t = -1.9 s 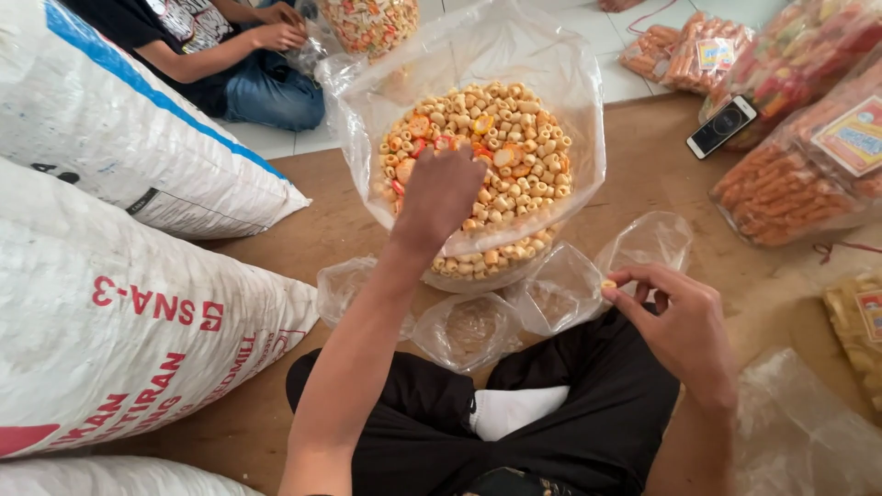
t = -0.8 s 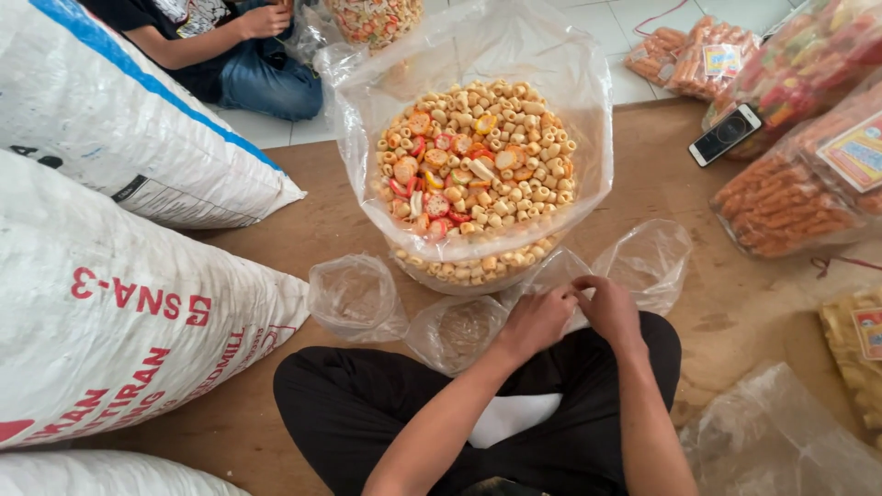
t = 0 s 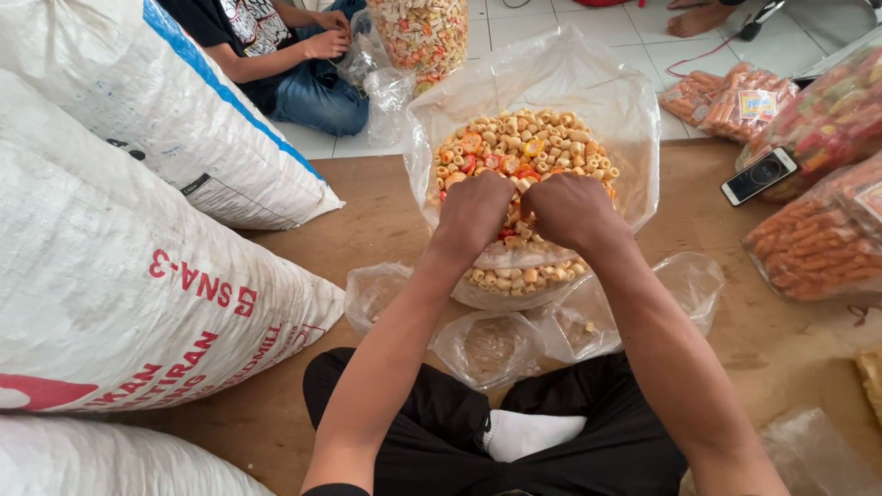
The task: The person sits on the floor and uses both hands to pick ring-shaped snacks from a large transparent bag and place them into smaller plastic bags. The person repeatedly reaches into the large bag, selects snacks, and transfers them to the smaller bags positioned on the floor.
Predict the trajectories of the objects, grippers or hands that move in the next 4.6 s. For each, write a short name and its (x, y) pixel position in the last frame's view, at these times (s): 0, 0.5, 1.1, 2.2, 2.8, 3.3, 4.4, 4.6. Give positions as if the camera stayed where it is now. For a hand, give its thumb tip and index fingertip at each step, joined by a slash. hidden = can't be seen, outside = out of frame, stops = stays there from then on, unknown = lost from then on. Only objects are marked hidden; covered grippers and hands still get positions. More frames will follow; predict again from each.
left hand: (496, 212)/(500, 211) (523, 201)/(518, 189) (594, 370)/(591, 360) (622, 337)/(616, 327) (501, 229)/(492, 221) (489, 200)/(489, 200) (489, 360)/(485, 358) (496, 365)/(493, 359)
right hand: (538, 227)/(530, 222) (543, 227)/(536, 221) (620, 337)/(621, 324) (623, 321)/(624, 305) (524, 207)/(524, 198) (524, 200)/(526, 198) (523, 361)/(526, 362) (520, 360)/(523, 357)

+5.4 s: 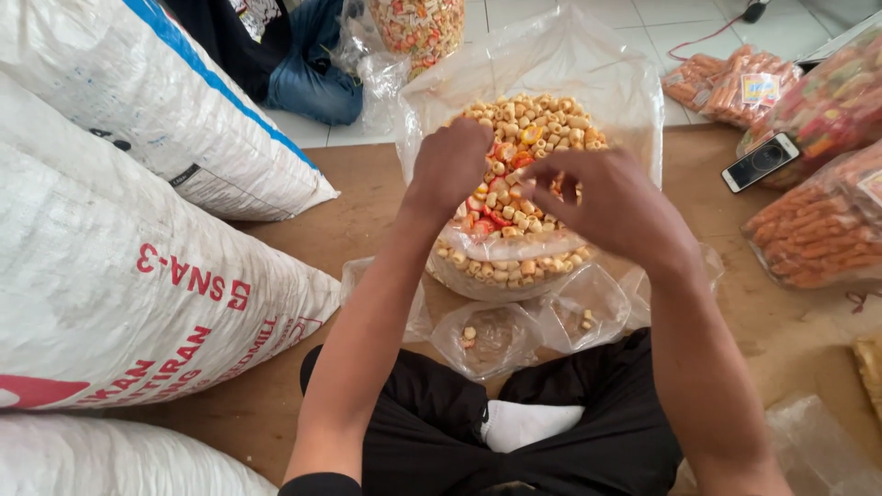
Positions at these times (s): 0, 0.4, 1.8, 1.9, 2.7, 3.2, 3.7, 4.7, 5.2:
cream stick-shaped snack: (517, 176) (517, 176) (517, 176) (517, 176) (517, 176) (552, 152) (707, 212) (651, 277) (651, 277)
left hand: (484, 169)/(483, 158) (473, 156)/(476, 153) (470, 342)/(468, 343) (475, 346)/(472, 346) (516, 183)/(520, 178) (541, 164)/(546, 152) (542, 206)/(547, 180) (560, 168)/(550, 159) (511, 142)/(508, 138)
right hand: (527, 198)/(520, 185) (539, 161)/(532, 158) (508, 343)/(513, 342) (503, 343)/(510, 343) (562, 202)/(556, 187) (569, 168)/(563, 139) (696, 227)/(714, 205) (693, 168)/(698, 159) (565, 129)/(564, 131)

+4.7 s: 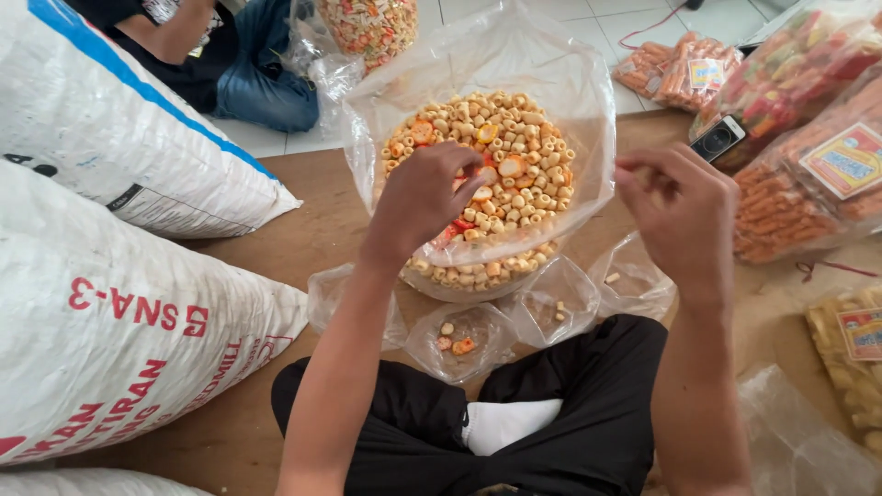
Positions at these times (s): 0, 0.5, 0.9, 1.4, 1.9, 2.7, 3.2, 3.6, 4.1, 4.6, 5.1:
yellow-rimmed round cracker: (487, 134) (480, 124) (475, 116) (477, 320) (469, 315) (461, 311) stops
small pale round cracker: hidden hidden hidden (420, 257) (443, 327) (436, 332) (436, 332) (436, 332) hidden hidden hidden
red-rimmed round cracker: hidden hidden hidden hidden hidden hidden hidden hidden (416, 298) (467, 326) (452, 328)
left hand: (491, 178)/(482, 169) (452, 150)/(447, 147) (439, 138)/(452, 147) (454, 245)/(433, 253) (449, 332)/(443, 327) (379, 144)/(392, 153) (385, 152)/(402, 157) (406, 192)/(406, 172) (433, 333)/(430, 323) (446, 339)/(447, 334) (454, 226)/(458, 216)
right hand: (615, 171)/(618, 163) (504, 134)/(503, 137) (474, 123)/(482, 116) (481, 327)/(475, 319) (474, 330)/(478, 328) (442, 151)/(439, 154) (438, 132)/(433, 126) (448, 128)/(444, 140) (426, 301)/(426, 292) (470, 329)/(474, 323) (481, 272)/(476, 260)

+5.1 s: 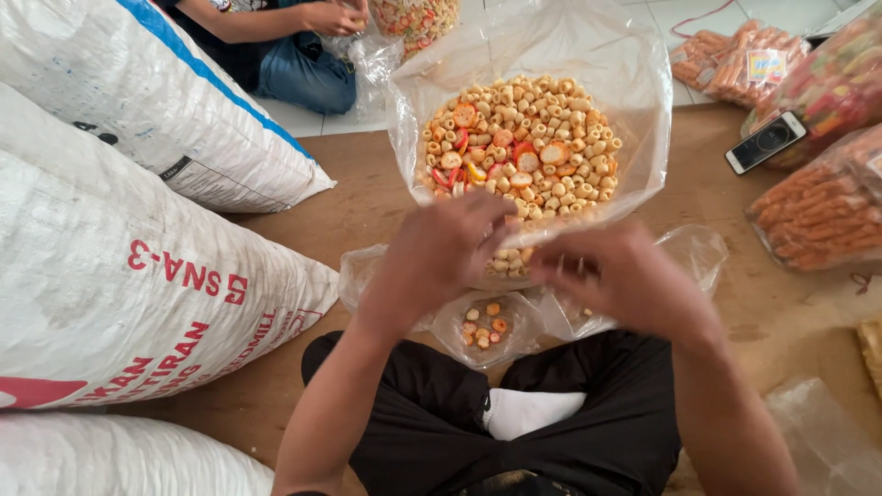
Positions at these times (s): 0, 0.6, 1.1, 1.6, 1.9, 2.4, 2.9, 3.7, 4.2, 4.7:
beige ring snack: hidden hidden (591, 204) (593, 247) (593, 268) (595, 295) (595, 295) (595, 295) hidden hidden
beige ring snack: hidden hidden hidden hidden hidden hidden hidden (500, 170) (598, 316) (588, 309)
left hand: (514, 229)/(517, 218) (489, 191)/(493, 189) (480, 179)/(495, 191) (611, 306)/(609, 297) (596, 302)/(596, 298) (572, 184)/(581, 171) (499, 146)/(503, 143) (506, 181)/(500, 167) (597, 319)/(601, 310) (590, 315)/(591, 304)
right hand: (539, 280)/(533, 266) (520, 187)/(522, 176) (585, 212)/(603, 198) (612, 288)/(613, 282) (607, 296)/(609, 289) (681, 175)/(692, 162) (532, 145)/(533, 140) (519, 165)/(526, 156) (618, 303)/(617, 290) (607, 299)/(607, 290)

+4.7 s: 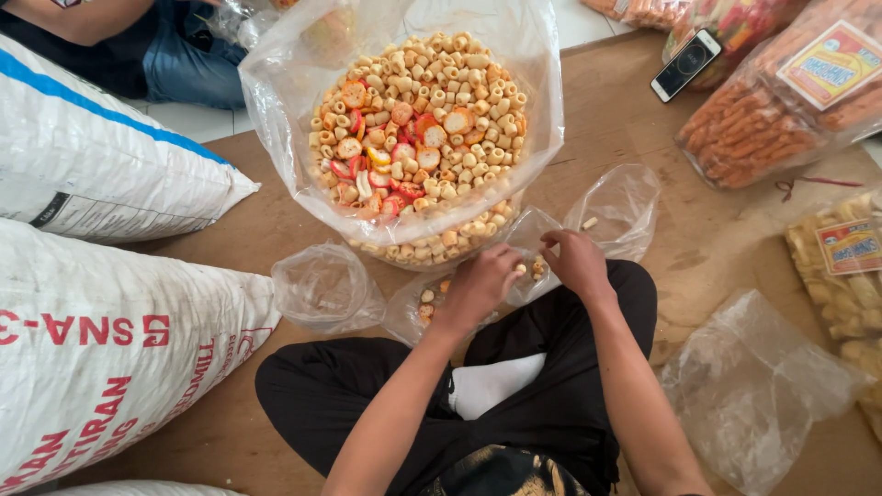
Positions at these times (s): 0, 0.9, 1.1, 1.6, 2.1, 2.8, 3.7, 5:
beige ring snack: hidden hidden hidden hidden hidden (542, 257) (516, 268) (516, 268)
left hand: (522, 275)/(521, 263) (411, 183)/(411, 161) (390, 157)/(393, 134) (400, 71)/(401, 69) (395, 70)/(402, 82) (540, 264)/(539, 253) (453, 112)/(459, 97) (485, 65)/(481, 55)
right hand: (543, 252)/(543, 244) (436, 92)/(435, 83) (439, 91)/(434, 78) (445, 77)/(444, 74) (439, 93)/(442, 89) (544, 246)/(539, 235) (539, 104)/(543, 91) (543, 139)/(550, 117)

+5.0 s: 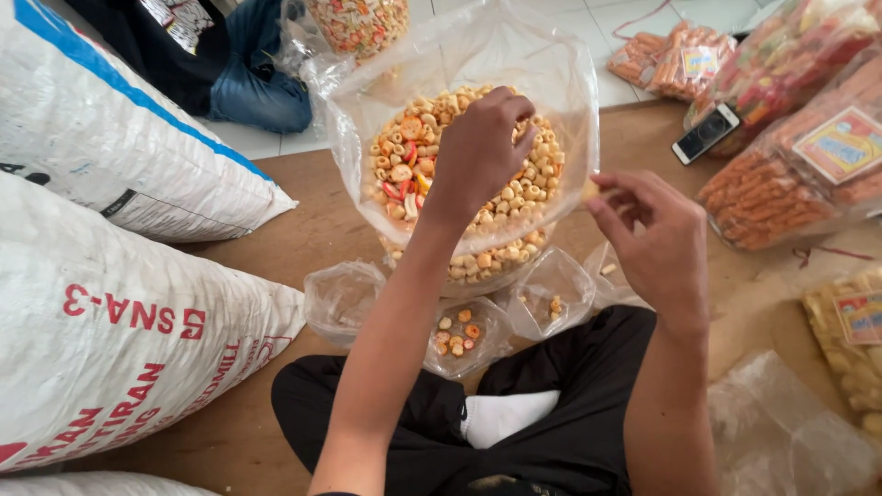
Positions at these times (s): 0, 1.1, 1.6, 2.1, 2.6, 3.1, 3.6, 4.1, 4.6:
beige ring snack: (590, 190) (565, 302) (554, 306) (554, 306) (554, 306) (554, 306) (554, 306) (554, 306) hidden
orange-rimmed round cracker: hidden hidden hidden hidden hidden (481, 151) (470, 337) stops
left hand: (535, 128)/(531, 120) (550, 312)/(548, 311) (554, 314)/(550, 309) (506, 206)/(511, 192) (471, 170)/(478, 164) (469, 156)/(471, 153) (462, 343)/(461, 337) (446, 353)/(450, 338) (465, 323)/(462, 311)
right hand: (587, 198)/(594, 179) (566, 307)/(564, 298) (575, 295)/(573, 282) (525, 198)/(533, 178) (503, 165)/(508, 151) (483, 155)/(486, 141) (474, 338)/(472, 330) (470, 342)/(470, 336) (478, 326)/(474, 310)

